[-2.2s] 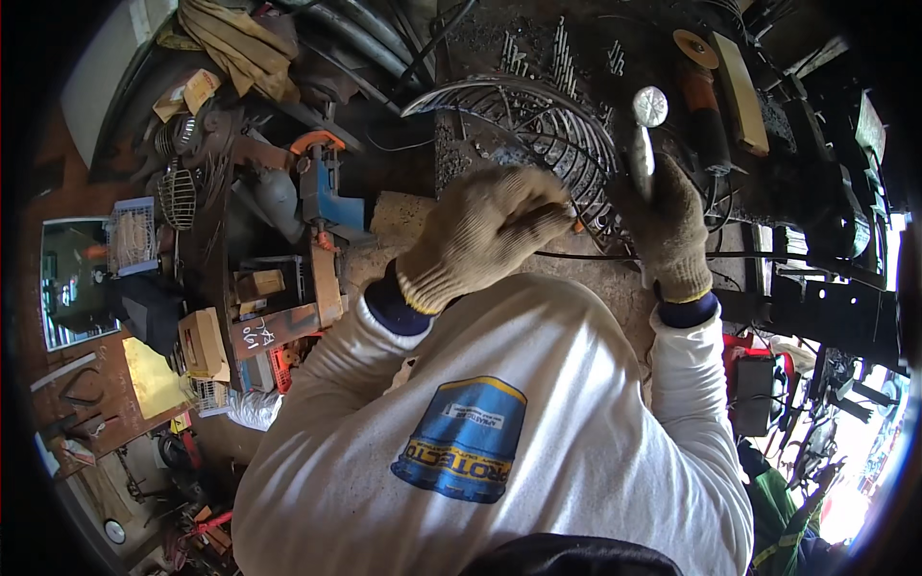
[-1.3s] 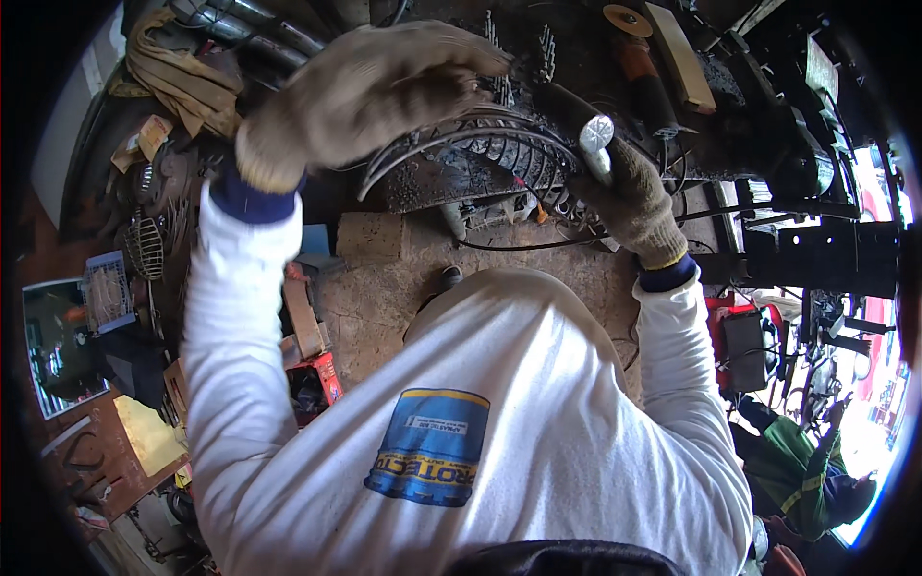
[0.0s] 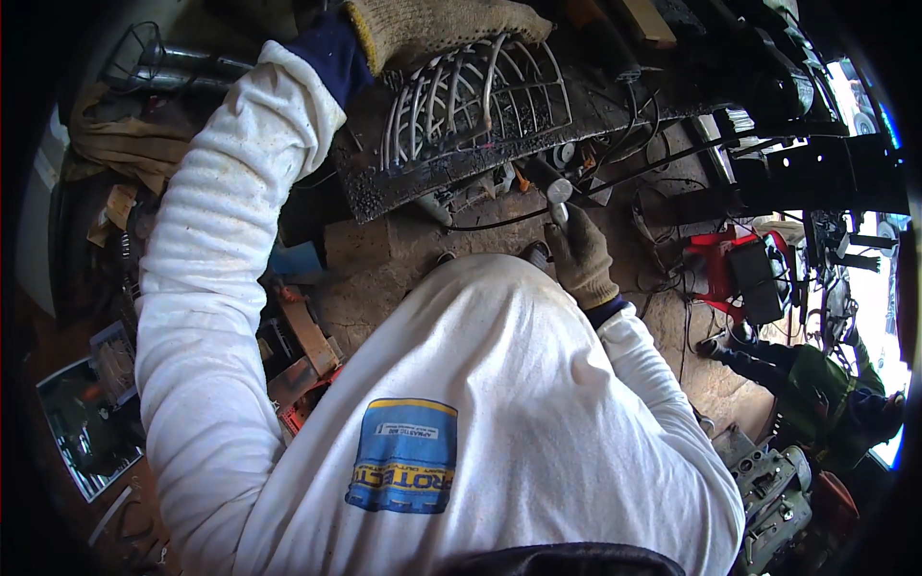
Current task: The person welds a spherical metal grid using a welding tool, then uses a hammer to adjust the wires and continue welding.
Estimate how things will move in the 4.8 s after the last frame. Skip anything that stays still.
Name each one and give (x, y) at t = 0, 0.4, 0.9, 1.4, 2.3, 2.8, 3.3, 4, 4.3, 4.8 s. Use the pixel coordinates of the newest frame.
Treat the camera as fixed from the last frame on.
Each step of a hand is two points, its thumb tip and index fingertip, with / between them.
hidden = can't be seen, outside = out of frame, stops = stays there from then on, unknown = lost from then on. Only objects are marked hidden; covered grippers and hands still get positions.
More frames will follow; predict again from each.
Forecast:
domed metal wire grid: (475, 104) (484, 105) (502, 109) (502, 111) (501, 108) (477, 113) (409, 118) (416, 129) (381, 121) (367, 147)
metal-handled hammer: (559, 210) (531, 181) (551, 189) (549, 182) (550, 184) (600, 164) (582, 100) (588, 124) stops
left hand: (532, 35)/(534, 35) (562, 41)/(566, 45) (570, 40)/(578, 44) (563, 41)/(573, 42) (553, 37)/(568, 37) (501, 41)/(539, 38) (375, 51)/(402, 39) (360, 117)/(408, 90) (342, 139)/(320, 106) (251, 165)/(276, 131)
right hand: (551, 230)/(559, 206) (527, 199)/(538, 175) (534, 196)/(543, 171) (538, 189)/(548, 166) (531, 190)/(545, 166) (584, 182)/(591, 170) (582, 119)/(589, 98) (451, 177)/(455, 91) (405, 175)/(427, 101) (648, 116)/(645, 97)

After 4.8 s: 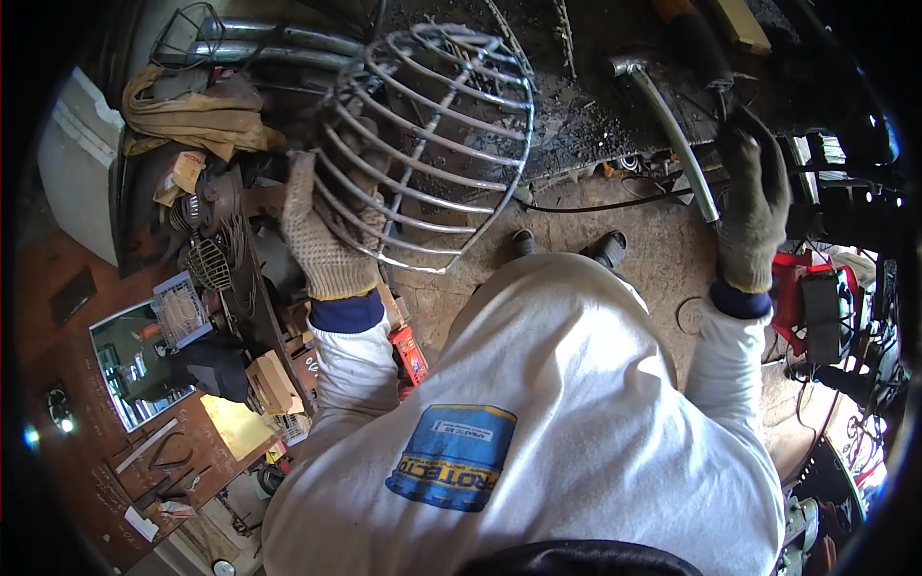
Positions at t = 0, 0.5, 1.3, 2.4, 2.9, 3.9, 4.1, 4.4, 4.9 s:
domed metal wire grid: (428, 144) (455, 117) (464, 117) (462, 112) (452, 126) (451, 139) (451, 134) (438, 123) (399, 127)
welding electrode holder: hidden hidden hidden hidden hidden hidden hidden (865, 241) (794, 310)
left hand: (302, 167)/(327, 129) (303, 141)/(336, 99) (326, 154)/(351, 113) (338, 142)/(362, 109) (332, 179)/(359, 135) (333, 201)/(342, 153) (334, 200)/(349, 147) (330, 174)/(346, 126) (292, 148)/(308, 116)
right hand: (737, 141)/(735, 114) (762, 178)/(761, 158) (836, 153)/(847, 172) (822, 157)/(827, 172) (851, 149)/(864, 171) unknown

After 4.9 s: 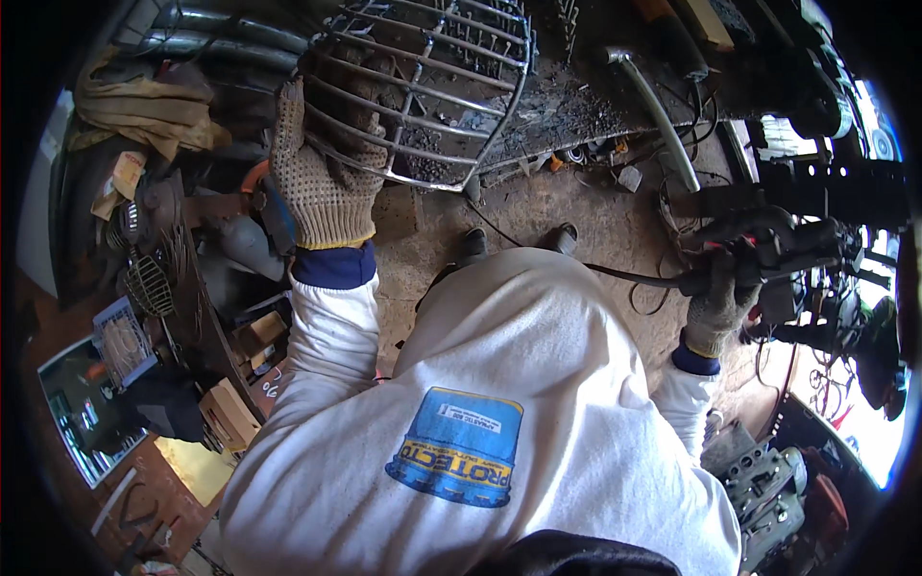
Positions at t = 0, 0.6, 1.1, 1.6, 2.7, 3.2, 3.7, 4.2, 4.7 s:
domed metal wire grid: (418, 84) (427, 90) (454, 98) (467, 106) (442, 121) (446, 121) (444, 120) (446, 118) (435, 119)
welding electrode holder: (778, 253) (742, 245) (748, 243) (717, 250) (578, 242) (558, 239) (555, 236) stops
left hand: (286, 100)/(312, 63) (284, 102)/(312, 77) (311, 107)/(331, 80) (353, 105)/(385, 66) (367, 103)/(386, 81) (370, 111)/(380, 88) (371, 110)/(385, 85) (386, 106)/(384, 88) (369, 109)/(380, 85)
right hand: (726, 253)/(741, 236) (698, 263)/(716, 239) (709, 259)/(723, 239) (681, 272)/(689, 242) (596, 276)/(593, 238) (583, 273)/(576, 240) (581, 268)/(576, 234) (577, 269)/(574, 234) (573, 265)/(574, 228)

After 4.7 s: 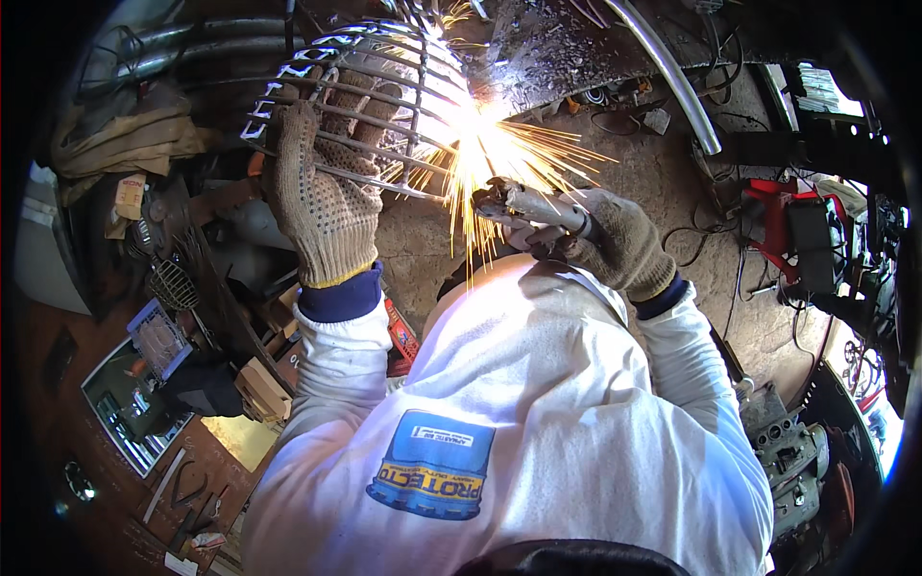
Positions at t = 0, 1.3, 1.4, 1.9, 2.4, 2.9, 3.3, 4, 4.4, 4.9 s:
domed metal wire grid: (372, 107) (371, 102) (372, 102) (366, 88) (341, 75) (340, 77) (342, 81) (345, 77) stops
welding electrode holder: (533, 210) (583, 195) (581, 195) (582, 194) (556, 196) (539, 169) (534, 163) (534, 160) (562, 143) (564, 150)
left hand: (293, 120)/(304, 87) (297, 146)/(299, 114) (300, 135)/(308, 112) (267, 132)/(300, 114) (239, 139)/(274, 99) (242, 138)/(275, 98) (243, 137)/(278, 99) (246, 129)/(281, 96) (250, 122)/(281, 90) (255, 119)/(287, 92)
right hand: (560, 247)/(565, 200) (606, 246)/(596, 196) (600, 248)/(594, 196) (602, 247)/(593, 194) (579, 250)/(573, 189) (561, 222)/(558, 164) (557, 212)/(554, 159) (561, 208)/(545, 160) (592, 180)/(556, 152) (579, 197)/(562, 158)

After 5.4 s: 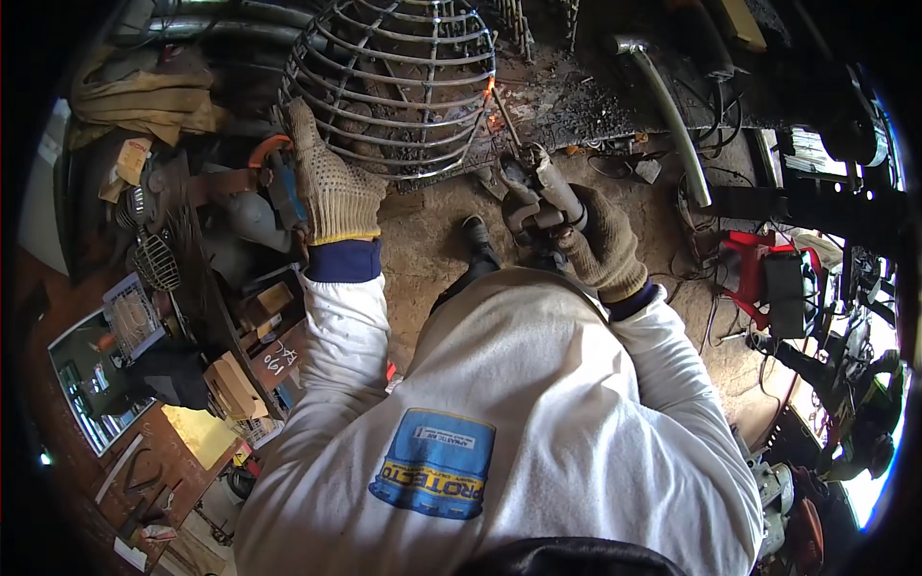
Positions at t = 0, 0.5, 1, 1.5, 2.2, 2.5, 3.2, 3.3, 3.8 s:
welding electrode holder: (545, 194) (548, 192) (576, 184) (549, 200) (548, 194) stops
right hand: (555, 235)/(560, 190) (557, 238)/(562, 188) (589, 227)/(568, 194) (560, 242)/(563, 195) (551, 246)/(557, 202) (563, 239)/(555, 197) stops

